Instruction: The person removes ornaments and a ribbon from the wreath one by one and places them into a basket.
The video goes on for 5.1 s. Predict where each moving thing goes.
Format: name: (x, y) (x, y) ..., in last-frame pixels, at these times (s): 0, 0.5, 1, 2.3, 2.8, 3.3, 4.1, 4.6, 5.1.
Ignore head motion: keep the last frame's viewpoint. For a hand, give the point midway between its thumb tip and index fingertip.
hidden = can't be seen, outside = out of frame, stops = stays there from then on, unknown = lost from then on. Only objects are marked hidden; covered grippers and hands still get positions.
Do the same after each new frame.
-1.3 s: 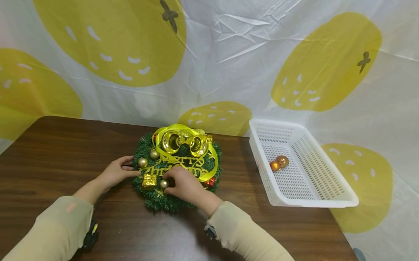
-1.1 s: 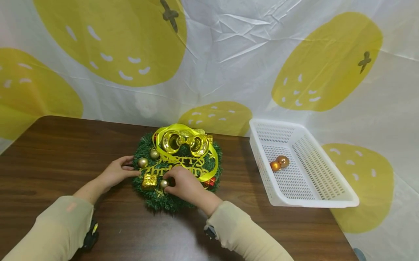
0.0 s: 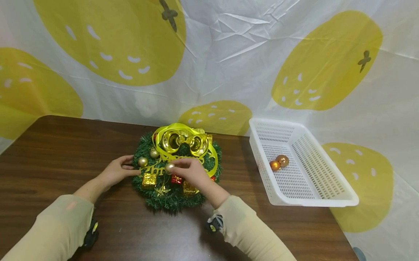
small gold ball ornament: (170, 167) (177, 162) (184, 158) (231, 133) (257, 125) (276, 128) (284, 142) hidden hidden
right hand: (173, 165) (180, 159) (188, 155) (234, 132) (258, 124) (275, 126) (282, 139) (280, 142) (268, 128)

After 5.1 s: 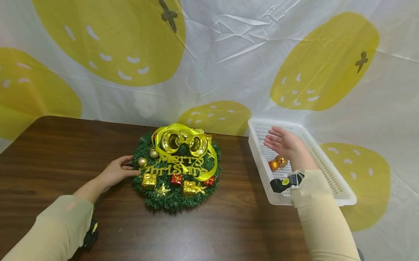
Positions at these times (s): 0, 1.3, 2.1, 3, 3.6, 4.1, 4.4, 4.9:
right hand: (267, 129) (197, 132) (169, 140) (165, 147) (155, 153) (155, 153) (157, 152) (159, 151)

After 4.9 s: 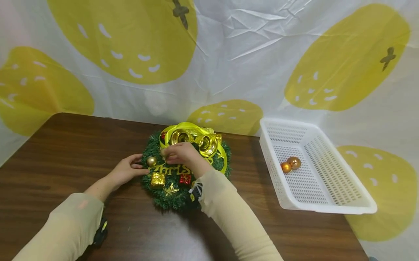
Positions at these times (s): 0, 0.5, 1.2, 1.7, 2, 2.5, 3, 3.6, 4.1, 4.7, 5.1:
small gold ball ornament: (164, 152) (170, 146) (181, 140) (193, 137) (202, 136) (222, 133) (248, 129) (280, 130) (295, 142) (298, 148) (299, 150)
right hand: (169, 149) (174, 145) (187, 138) (199, 136) (206, 135) (226, 132) (251, 128) (281, 128) (293, 140) (295, 146) (296, 148)

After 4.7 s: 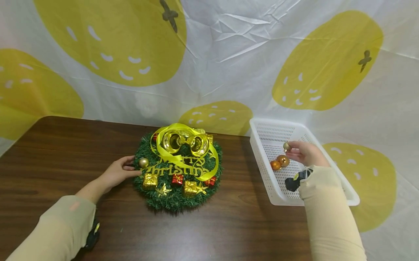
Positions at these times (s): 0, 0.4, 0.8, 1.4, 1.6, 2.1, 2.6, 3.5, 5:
right hand: (284, 144) (285, 147) (286, 147) (260, 124) (248, 121) (215, 128) (187, 137) (158, 149) (145, 161)

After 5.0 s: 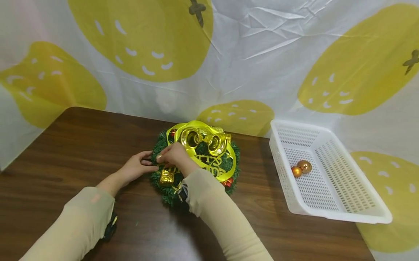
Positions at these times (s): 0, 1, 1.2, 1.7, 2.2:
small gold ball ornament: (159, 158) (166, 151) (170, 148) (182, 142) (194, 137)
right hand: (163, 156) (169, 148) (173, 146) (185, 141) (198, 134)

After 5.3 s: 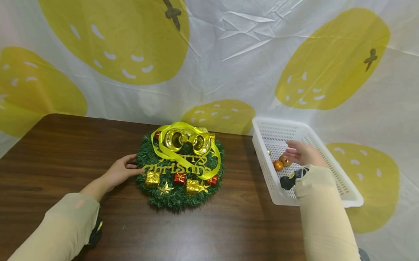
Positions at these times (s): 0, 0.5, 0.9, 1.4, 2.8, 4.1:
right hand: (282, 142) (265, 124) (247, 123) (227, 133) (214, 146) (223, 132)

